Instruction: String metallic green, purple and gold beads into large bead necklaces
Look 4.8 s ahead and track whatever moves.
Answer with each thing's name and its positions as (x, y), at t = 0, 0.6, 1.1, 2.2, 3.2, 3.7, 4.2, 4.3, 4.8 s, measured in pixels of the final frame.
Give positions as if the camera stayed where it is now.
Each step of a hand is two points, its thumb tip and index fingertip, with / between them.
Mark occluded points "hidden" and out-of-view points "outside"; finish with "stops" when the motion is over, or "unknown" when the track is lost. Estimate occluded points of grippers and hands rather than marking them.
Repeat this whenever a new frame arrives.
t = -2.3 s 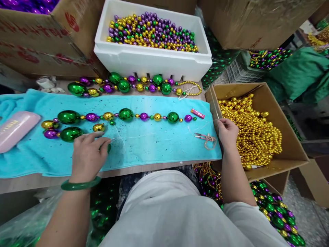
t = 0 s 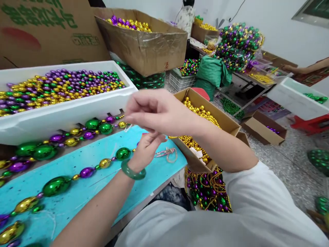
short strand of small gold beads: hidden (153, 163) (155, 160) (148, 164) (158, 158) (158, 158) (157, 160) (154, 161) (153, 164)
small scissors with wrapped handles: (168, 153) (168, 153) (168, 153) (167, 142) (155, 160) (150, 163) stops
left hand: (165, 136)/(168, 133) (129, 163)/(130, 163) (129, 165)/(129, 165) (128, 166)/(128, 165) (138, 170)/(139, 170) (140, 176)/(142, 176) (133, 178)/(136, 178) (130, 177)/(133, 177) (125, 177)/(127, 175)
right hand: (129, 113)/(136, 122) (163, 139)/(162, 140) (179, 142)/(176, 140) (165, 144)/(164, 144) (147, 162)/(146, 163) (153, 141)/(151, 142) (157, 143)/(156, 145) (165, 148)/(164, 150) (155, 170)/(152, 169)

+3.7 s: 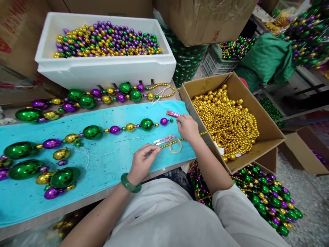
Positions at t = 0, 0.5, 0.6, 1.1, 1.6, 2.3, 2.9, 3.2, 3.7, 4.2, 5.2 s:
left hand: (160, 150)/(162, 151) (154, 150)/(156, 151) (152, 148)/(153, 148) (148, 146)/(150, 145) (155, 151)/(154, 149) (145, 144)/(144, 145) (146, 144)/(149, 143) (150, 147)/(154, 142) (150, 143)/(149, 144) (149, 141)/(148, 136) (154, 144)/(151, 133)
right hand: (177, 122)/(175, 122) (181, 125)/(179, 126) (189, 133)/(187, 134) (176, 150)/(173, 148) (167, 142)/(170, 143) (156, 143)/(159, 145) (148, 147)/(149, 149) (152, 148)/(149, 150) (155, 142)/(156, 144) (152, 145)/(154, 147) (152, 143)/(153, 143)

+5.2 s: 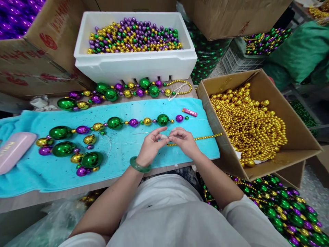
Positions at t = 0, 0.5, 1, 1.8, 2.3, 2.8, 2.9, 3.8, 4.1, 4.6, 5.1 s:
short strand of small gold beads: (196, 139) (200, 139) (196, 137) (198, 139) (201, 139) (199, 139) (198, 139) (198, 139) (202, 138) (187, 139) (172, 134)
left hand: (171, 139)/(168, 128) (173, 138)/(173, 138) (168, 130)/(169, 129) (173, 135)/(173, 136) (175, 136)/(175, 138) (172, 132)/(173, 135) (172, 131)/(173, 134) (172, 131)/(172, 132) (174, 133)/(173, 135) (160, 133)/(159, 134) (132, 135)/(130, 137)
right hand: (169, 138)/(170, 139) (174, 128)/(175, 130) (175, 133)/(173, 135) (174, 135)/(173, 137) (174, 133)/(174, 132) (175, 132)/(175, 134) (174, 132)/(174, 134) (174, 133)/(172, 135) (182, 129)/(179, 130) (209, 137)/(204, 133) (202, 135)/(201, 132)

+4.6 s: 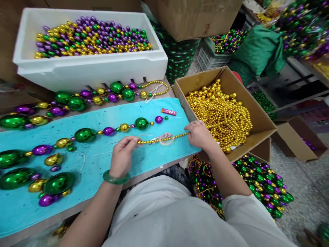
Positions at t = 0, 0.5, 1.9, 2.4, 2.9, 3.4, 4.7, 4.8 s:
short strand of small gold beads: (168, 139) (151, 137) (140, 152) (145, 149) (137, 152) (129, 153) (134, 152) (130, 157)
left hand: (138, 138)/(138, 139) (103, 146)/(102, 149) (96, 165)/(94, 167) (109, 156)/(111, 154) (173, 143)/(176, 148) (158, 140)/(160, 144) (75, 173)/(78, 174) (72, 176)/(76, 175)
right hand: (189, 133)/(184, 130) (182, 132)/(181, 130) (181, 138)/(175, 134) (175, 139)/(174, 140) (197, 124)/(196, 125) (188, 124)/(184, 120) (182, 137)/(184, 138) (181, 138)/(183, 140)

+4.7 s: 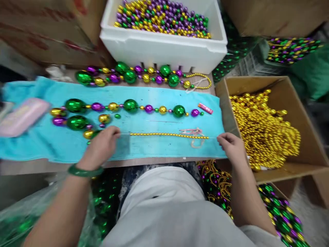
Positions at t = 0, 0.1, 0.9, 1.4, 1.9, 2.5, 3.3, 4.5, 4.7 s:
left hand: (119, 135)/(120, 136) (116, 136)/(117, 137) (131, 140)/(135, 135) (132, 141)/(134, 136) (133, 140)/(135, 137) (138, 141)/(139, 139) (155, 142)/(155, 137) (167, 141)/(168, 139) (161, 140)/(162, 140)
right hand: (217, 138)/(218, 140) (215, 139)/(215, 142) (209, 140)/(208, 139) stops

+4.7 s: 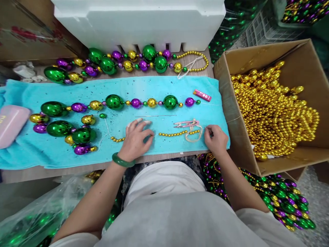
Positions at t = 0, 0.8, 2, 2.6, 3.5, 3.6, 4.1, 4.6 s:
short strand of small gold beads: (160, 134) (161, 135) (155, 136) (146, 136) (155, 137) stops
left hand: (153, 137)/(154, 136) (164, 139)/(166, 133) (173, 137)/(173, 132) (169, 136)/(170, 136) (109, 142)/(118, 137) (111, 142)/(118, 137) (112, 143)/(118, 137) (116, 142)/(120, 138)

